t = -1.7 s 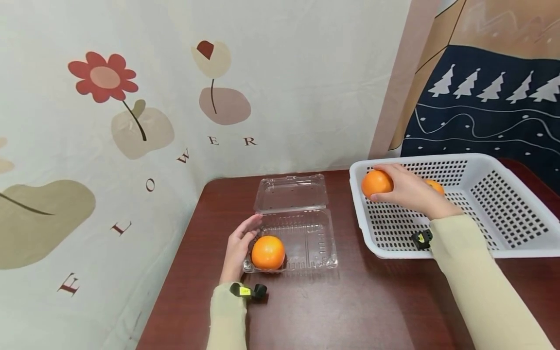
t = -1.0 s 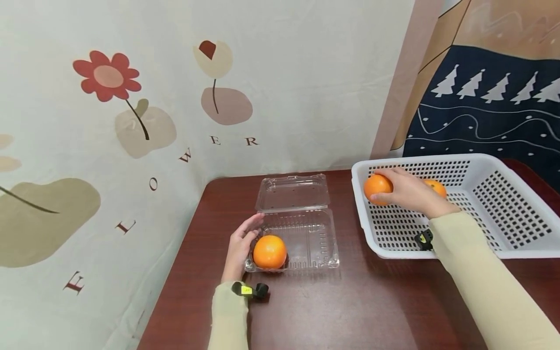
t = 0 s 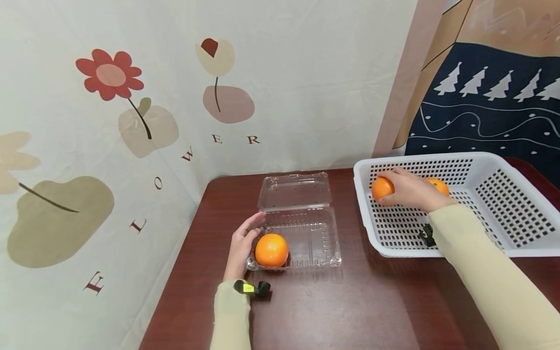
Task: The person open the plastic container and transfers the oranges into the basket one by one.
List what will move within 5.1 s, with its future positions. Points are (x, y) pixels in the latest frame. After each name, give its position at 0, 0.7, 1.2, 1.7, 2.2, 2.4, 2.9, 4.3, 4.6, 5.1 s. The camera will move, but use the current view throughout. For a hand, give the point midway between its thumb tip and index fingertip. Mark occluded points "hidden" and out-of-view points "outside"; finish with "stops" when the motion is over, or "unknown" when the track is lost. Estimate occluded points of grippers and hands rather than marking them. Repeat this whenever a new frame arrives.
right hand: (372, 189) (374, 192) (374, 192) (371, 194) (369, 194) (370, 194) (373, 193) (372, 179) (367, 176) (352, 182)

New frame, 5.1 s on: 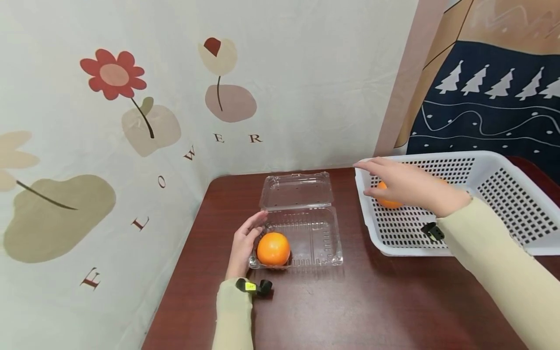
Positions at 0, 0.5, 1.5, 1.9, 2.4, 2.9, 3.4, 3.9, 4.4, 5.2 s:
right hand: (353, 181) (339, 189) (321, 203) (312, 213) (305, 224) (296, 230) (288, 233) (280, 239) (277, 245) (278, 249)

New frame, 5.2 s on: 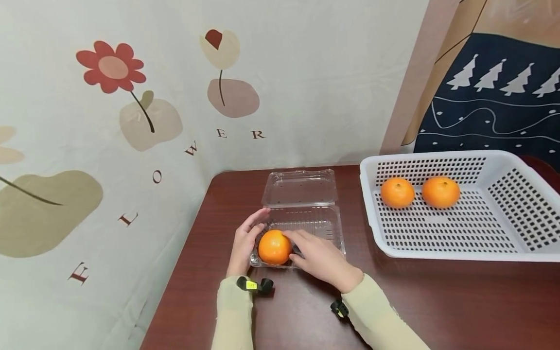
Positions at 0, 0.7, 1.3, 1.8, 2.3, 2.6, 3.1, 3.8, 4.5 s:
orange: (275, 247) (276, 248) (279, 248) (278, 248) (279, 247) (280, 248) (282, 248) (285, 248) (287, 248)

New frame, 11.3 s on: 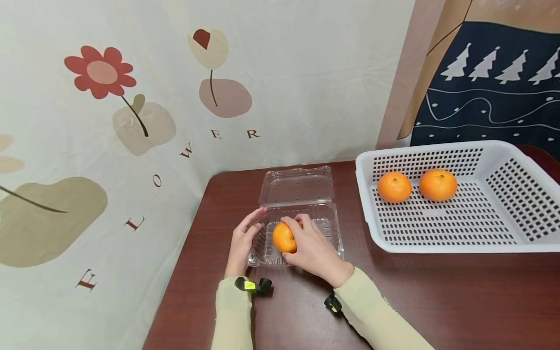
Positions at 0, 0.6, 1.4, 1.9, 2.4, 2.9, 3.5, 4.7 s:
orange: (287, 237) (287, 233) (289, 228) (291, 222) (293, 217) (297, 209) (300, 208) (319, 198)
right hand: (276, 238) (275, 234) (277, 228) (279, 223) (281, 217) (286, 210) (287, 208) (306, 200)

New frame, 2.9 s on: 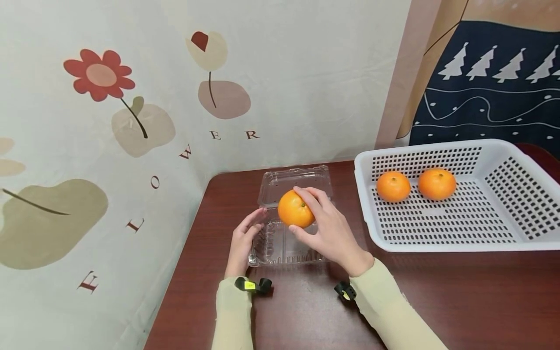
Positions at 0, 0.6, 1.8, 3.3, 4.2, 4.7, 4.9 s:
orange: (297, 209) (299, 208) (318, 198) (346, 196) (377, 197) (392, 201) (397, 202)
right hand: (285, 210) (286, 208) (305, 200) (332, 197) (364, 198) (377, 203) (383, 203)

